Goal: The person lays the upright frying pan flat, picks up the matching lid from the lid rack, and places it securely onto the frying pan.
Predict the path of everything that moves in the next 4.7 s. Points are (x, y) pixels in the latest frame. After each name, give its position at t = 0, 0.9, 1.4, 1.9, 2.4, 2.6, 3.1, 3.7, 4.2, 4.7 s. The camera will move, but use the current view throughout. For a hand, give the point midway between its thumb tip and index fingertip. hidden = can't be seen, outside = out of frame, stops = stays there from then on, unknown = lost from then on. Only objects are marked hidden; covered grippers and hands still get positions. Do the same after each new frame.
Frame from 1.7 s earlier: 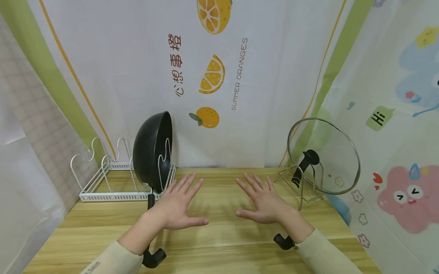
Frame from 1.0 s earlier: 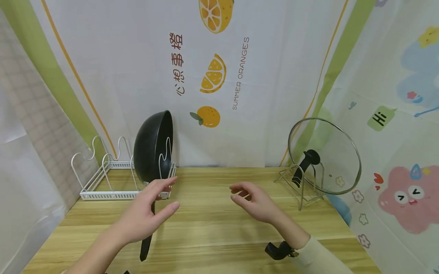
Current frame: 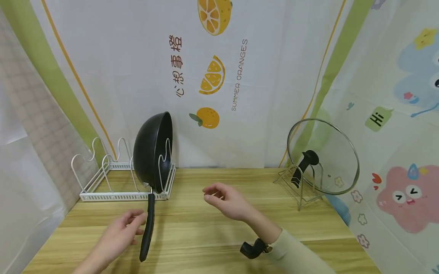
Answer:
left hand: (142, 212) (156, 227) (158, 232) (158, 232) (158, 233) (158, 233) (157, 231) (155, 230) (154, 232) (153, 234)
right hand: (200, 196) (170, 191) (148, 202) (143, 205) (138, 205) (137, 203) (136, 200) stops

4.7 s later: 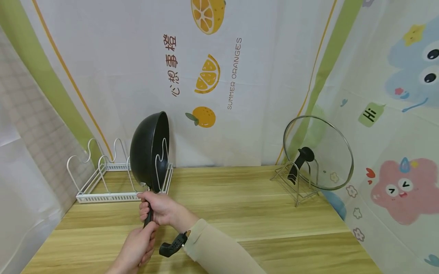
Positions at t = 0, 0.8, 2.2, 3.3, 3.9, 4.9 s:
black frying pan: (150, 154) (150, 153) (143, 142) (135, 125) (137, 116) (155, 117)
right hand: (136, 199) (137, 200) (131, 198) (129, 195) (133, 193) (143, 192)

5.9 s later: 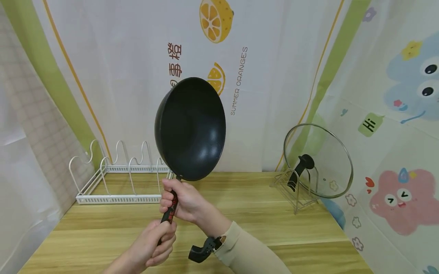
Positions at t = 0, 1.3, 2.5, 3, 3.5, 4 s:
black frying pan: (190, 131) (211, 144) (220, 152) (221, 156) (222, 159) (222, 162)
left hand: (164, 236) (162, 232) (170, 229) (171, 229) stops
right hand: (164, 187) (173, 183) (180, 183) (181, 184) stops

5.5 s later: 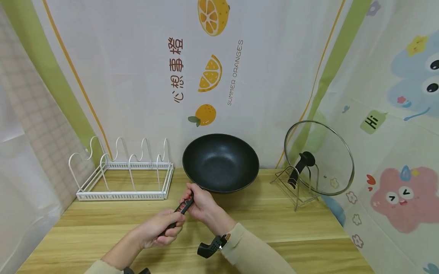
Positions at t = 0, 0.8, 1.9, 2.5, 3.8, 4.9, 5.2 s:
black frying pan: (220, 164) (221, 168) (221, 173) stops
left hand: (177, 224) (178, 226) (179, 231) (179, 233) (179, 228) (181, 225) (183, 224)
right hand: (185, 187) (186, 190) (186, 195) (186, 197) (184, 197) (186, 198) (191, 203)

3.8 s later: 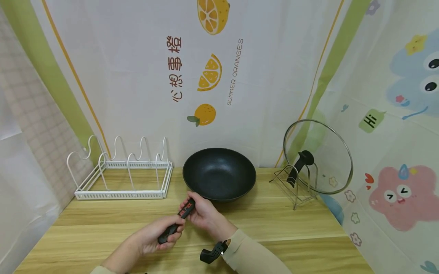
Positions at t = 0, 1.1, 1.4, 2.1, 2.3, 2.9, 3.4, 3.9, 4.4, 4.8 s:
left hand: (178, 227) (180, 224) (182, 223) (182, 209) stops
right hand: (184, 196) (185, 197) (190, 202) (222, 208) (237, 200) (258, 172) (254, 167) (250, 166) stops

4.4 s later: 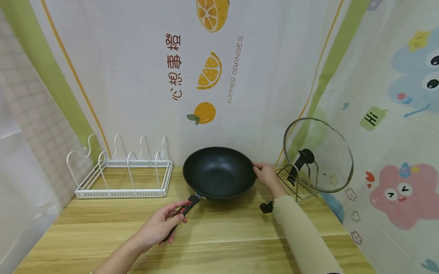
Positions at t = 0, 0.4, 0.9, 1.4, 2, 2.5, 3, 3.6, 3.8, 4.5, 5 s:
left hand: (184, 210) (183, 209) (180, 207) (178, 205) (175, 204) (174, 202) (173, 201) (172, 200) (171, 199) (169, 197) (168, 195)
right hand: (250, 165) (250, 166) (251, 166) (251, 167) (252, 168) (252, 169) (253, 170) (252, 170) stops

